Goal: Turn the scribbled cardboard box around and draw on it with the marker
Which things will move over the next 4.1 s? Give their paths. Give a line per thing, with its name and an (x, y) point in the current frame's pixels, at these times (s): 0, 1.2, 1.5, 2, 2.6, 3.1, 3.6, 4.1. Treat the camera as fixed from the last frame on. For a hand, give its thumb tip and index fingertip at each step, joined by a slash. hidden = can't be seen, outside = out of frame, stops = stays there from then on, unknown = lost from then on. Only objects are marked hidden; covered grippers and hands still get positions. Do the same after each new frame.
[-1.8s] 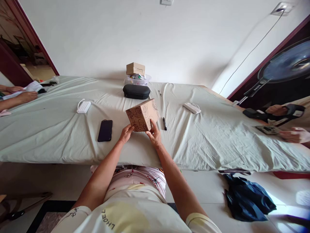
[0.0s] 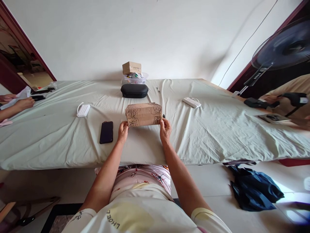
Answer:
scribbled cardboard box: (144, 115) (137, 115) (136, 117) (134, 111) (144, 113) (146, 113) (144, 115) (143, 116)
left hand: (128, 122)/(127, 123) (132, 123)/(118, 117) (131, 123)/(116, 117) (137, 125)/(127, 116) (142, 133)/(129, 117) (143, 131)/(130, 117) (136, 131)/(136, 118) (136, 127)/(128, 117)
right hand: (162, 120)/(160, 119) (150, 125)/(155, 117) (148, 127)/(153, 117) (147, 126)/(147, 124) (141, 130)/(145, 135) (139, 131)/(143, 134) (159, 121)/(161, 117) (161, 121)/(160, 120)

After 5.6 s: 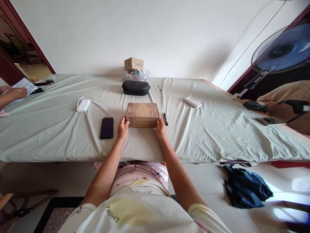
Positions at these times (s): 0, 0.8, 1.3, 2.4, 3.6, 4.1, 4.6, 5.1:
left hand: (127, 121)/(127, 116) (131, 127)/(127, 120) (130, 127)/(128, 123) (135, 121)/(129, 118) (127, 120)/(127, 114) (129, 120)/(128, 115) (132, 122)/(129, 114) (131, 122)/(127, 113)
right hand: (157, 120)/(155, 116) (152, 127)/(157, 118) (154, 126)/(158, 118) (151, 121)/(155, 118) (158, 120)/(158, 114) (164, 120)/(162, 118) (162, 119)/(164, 116) (166, 123)/(163, 121)

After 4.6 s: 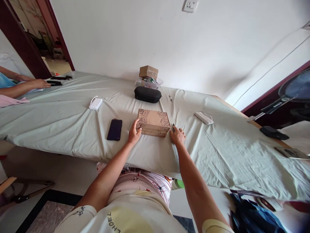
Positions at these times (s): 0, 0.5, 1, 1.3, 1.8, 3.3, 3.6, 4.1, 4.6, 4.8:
black marker: (174, 127) (174, 131) (177, 136) (179, 139) (180, 139) (150, 139) (144, 133) (150, 129) (183, 125) (173, 130)
right hand: (171, 130)/(172, 127) (174, 135)/(171, 132) (176, 141)/(173, 137) (178, 144)/(176, 139) (179, 144)/(178, 139) (147, 143)/(146, 137) (143, 139)/(140, 132) (149, 134)/(147, 129) (181, 130)/(178, 125) (173, 135)/(170, 130)

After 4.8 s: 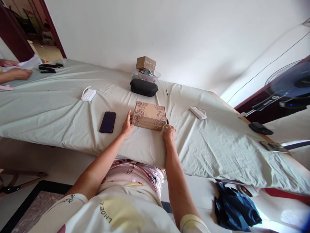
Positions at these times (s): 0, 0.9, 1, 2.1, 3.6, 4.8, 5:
dark smartphone: (108, 122) (108, 122) (108, 122) (111, 122) (136, 130) (113, 122) (112, 122)
left hand: (133, 124)/(130, 110) (128, 134)/(131, 125) (126, 137)/(129, 131) (114, 130)/(103, 125) (128, 135)/(131, 131) (106, 122)/(108, 122) (104, 122)/(106, 121)
right hand: (167, 127)/(165, 123) (172, 126)/(170, 123) (172, 127)/(171, 123) (172, 128)/(170, 125) (134, 146)/(134, 141) (169, 126)/(167, 123) (175, 120)/(173, 117)

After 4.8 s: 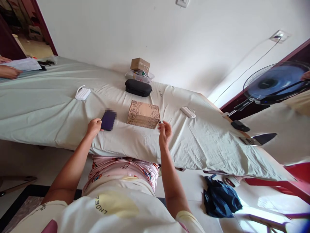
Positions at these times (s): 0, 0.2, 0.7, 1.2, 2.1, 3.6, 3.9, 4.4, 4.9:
left hand: (101, 121)/(103, 120) (99, 121)/(101, 119) (78, 125)/(79, 123) (122, 110)/(119, 105) (129, 116)/(127, 111) (124, 118)/(124, 116) (126, 116)/(125, 114) (129, 116)/(126, 109) (141, 127)/(137, 116)
right hand: (163, 124)/(161, 121) (168, 118)/(166, 116) (158, 120)/(156, 120) (153, 121)/(155, 120) (159, 124)/(163, 117) (149, 127)/(152, 120) (153, 124)/(158, 118) (153, 125)/(153, 120) (143, 128)/(141, 121)

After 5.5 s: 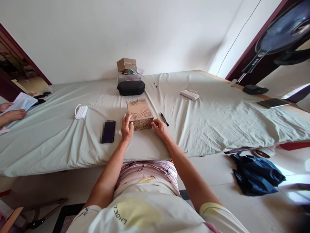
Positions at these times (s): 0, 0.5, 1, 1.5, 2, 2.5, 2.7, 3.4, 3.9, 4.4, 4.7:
left hand: (131, 122)/(131, 116) (132, 122)/(125, 114) (137, 123)/(136, 118) (127, 122)/(128, 117) (128, 123)/(124, 115) (130, 125)/(126, 119) (132, 126)/(125, 119) (133, 124)/(127, 120) (137, 124)/(123, 115) (133, 121)/(123, 114) (132, 120)/(124, 115)
right hand: (151, 123)/(151, 123) (147, 132)/(142, 129) (146, 125)/(142, 121) (147, 119)/(145, 113) (152, 120)/(153, 116) (153, 122)/(154, 115) (152, 123)/(154, 116) (149, 122)/(155, 114) (147, 121)/(156, 112) (156, 118)/(156, 114) (155, 118)/(156, 116)

